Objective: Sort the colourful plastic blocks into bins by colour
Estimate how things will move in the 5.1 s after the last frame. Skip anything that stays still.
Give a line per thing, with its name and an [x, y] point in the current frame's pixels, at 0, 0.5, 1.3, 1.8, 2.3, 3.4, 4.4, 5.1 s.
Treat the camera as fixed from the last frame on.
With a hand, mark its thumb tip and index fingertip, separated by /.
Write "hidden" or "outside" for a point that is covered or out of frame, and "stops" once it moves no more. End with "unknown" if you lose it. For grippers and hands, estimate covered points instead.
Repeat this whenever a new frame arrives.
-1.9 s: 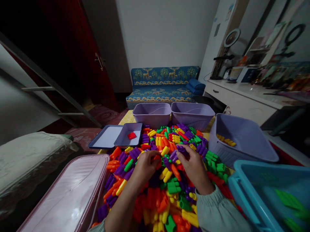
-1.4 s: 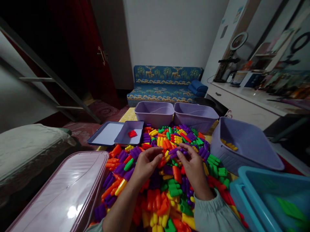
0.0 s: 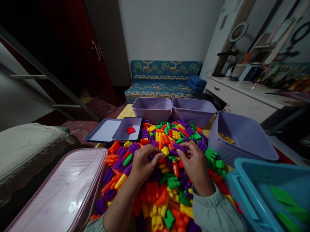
orange block: [176, 169] [176, 168] [170, 153] [172, 149] [168, 155] [169, 152] [176, 155] hidden
orange block: hidden [160, 159] [158, 149] [160, 148] [158, 150] [162, 150] [155, 149] hidden
left hand: [164, 153]/[162, 155] [168, 173]/[167, 157] [161, 152]/[158, 142] [161, 152]/[157, 143] [160, 149]/[157, 143] [165, 154]/[165, 144] [155, 148]/[155, 148] [163, 161]/[169, 148]
right hand: [177, 149]/[179, 146] [176, 177]/[174, 161] [168, 155]/[170, 146] [172, 152]/[174, 141] [168, 157]/[168, 149] [166, 155]/[168, 152] [180, 149]/[179, 148] [173, 158]/[167, 147]

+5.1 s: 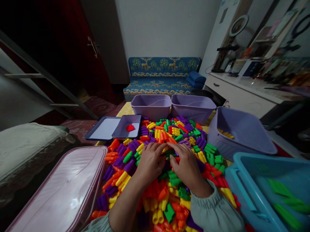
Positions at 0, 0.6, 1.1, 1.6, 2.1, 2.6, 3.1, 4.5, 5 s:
green block: hidden [171, 157] [172, 158] [264, 142] [284, 193] hidden hidden hidden hidden
left hand: [163, 157]/[168, 145] [153, 144]/[156, 138] [164, 157]/[169, 153] [162, 155]/[167, 151] [162, 154]/[167, 151] [167, 151]/[170, 145] [148, 116]/[151, 106] [143, 113]/[150, 113] [142, 117]/[149, 116]
right hand: [172, 154]/[166, 144] [185, 146]/[181, 144] [173, 160]/[168, 156] [247, 143]/[254, 145] [269, 155]/[248, 145] [181, 139]/[180, 129] [181, 140]/[179, 133] unknown

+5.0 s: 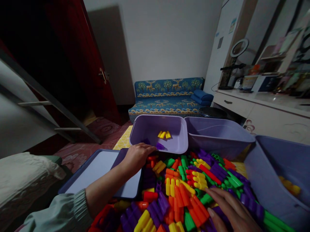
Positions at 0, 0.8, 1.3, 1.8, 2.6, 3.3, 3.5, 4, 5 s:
lavender plastic bin: [217, 137] [217, 137] [217, 137] [217, 137] [213, 133] [212, 133] [212, 134] [224, 141] [221, 141]
left hand: [146, 152]/[156, 149] [153, 157]/[158, 155] [152, 157]/[157, 155] [153, 155]/[156, 153] [152, 138]/[159, 135] [151, 139]/[159, 135] [155, 140]/[161, 133] outside/[209, 224] [173, 230]/[178, 211]

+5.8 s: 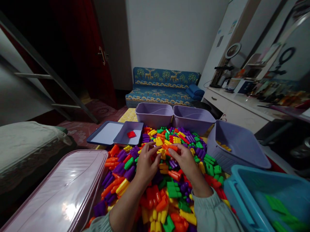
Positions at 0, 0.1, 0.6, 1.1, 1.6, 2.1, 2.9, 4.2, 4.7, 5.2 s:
orange block: [171, 148] [166, 150] [161, 149] [155, 109] hidden hidden hidden hidden hidden hidden
red block: hidden hidden hidden hidden hidden [184, 169] [173, 151] [175, 150] stops
left hand: [160, 152]/[162, 147] [161, 152]/[163, 146] [160, 151]/[157, 148] [154, 113]/[154, 109] [167, 141]/[167, 138] [162, 190]/[166, 167] [155, 154]/[154, 148] [156, 155]/[156, 157] [156, 159]/[155, 147] [157, 160]/[156, 147]
right hand: [168, 148]/[167, 147] [166, 151]/[164, 147] [170, 150]/[169, 145] [174, 148]/[173, 145] [176, 148]/[173, 145] [185, 173]/[179, 161] [173, 151]/[172, 147] [167, 166]/[161, 156] [166, 162]/[162, 153] [165, 162]/[162, 158]

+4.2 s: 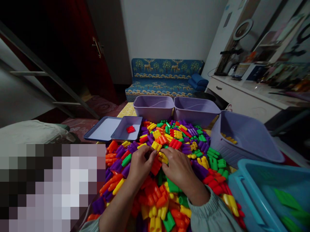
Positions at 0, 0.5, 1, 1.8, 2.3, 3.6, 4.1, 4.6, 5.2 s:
yellow block: [163, 157] [164, 155] [166, 155] [194, 134] [245, 143] [224, 161] stops
purple block: hidden hidden hidden hidden hidden [186, 150] [185, 148] [183, 140] [188, 106]
left hand: [155, 151]/[155, 152] [156, 154]/[155, 141] [157, 155]/[156, 142] [155, 149]/[152, 142] [157, 150]/[154, 144] [162, 175]/[164, 159] [157, 149]/[158, 138] [168, 158]/[169, 152] [168, 158]/[167, 152]
right hand: [167, 161]/[161, 151] [166, 157]/[162, 148] [164, 157]/[162, 153] [194, 136]/[194, 133] [229, 137]/[233, 134] [190, 156]/[182, 143] [183, 149]/[181, 148] [181, 140]/[180, 129] [189, 107]/[191, 104]

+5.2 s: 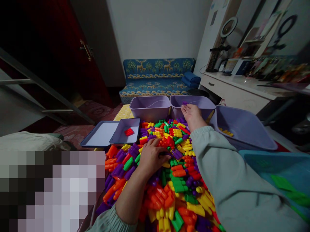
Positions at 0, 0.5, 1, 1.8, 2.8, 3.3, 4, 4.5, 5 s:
red block: hidden hidden [170, 143] [171, 146] [170, 148] [167, 152] [151, 135] [129, 135] [129, 135]
left hand: [170, 157]/[168, 151] [170, 156]/[168, 151] [166, 148]/[167, 147] [158, 141]/[160, 144] [169, 153]/[164, 141] [167, 155]/[168, 149] [150, 135]/[149, 136] [146, 139]/[147, 131] [157, 145]/[161, 146]
right hand: [185, 104]/[187, 102] [184, 116]/[184, 114] [173, 148]/[170, 141] [173, 142]/[170, 140] [174, 149]/[170, 142] [173, 154]/[168, 148] [175, 144]/[175, 141] [174, 145]/[173, 143] [172, 148]/[170, 144]

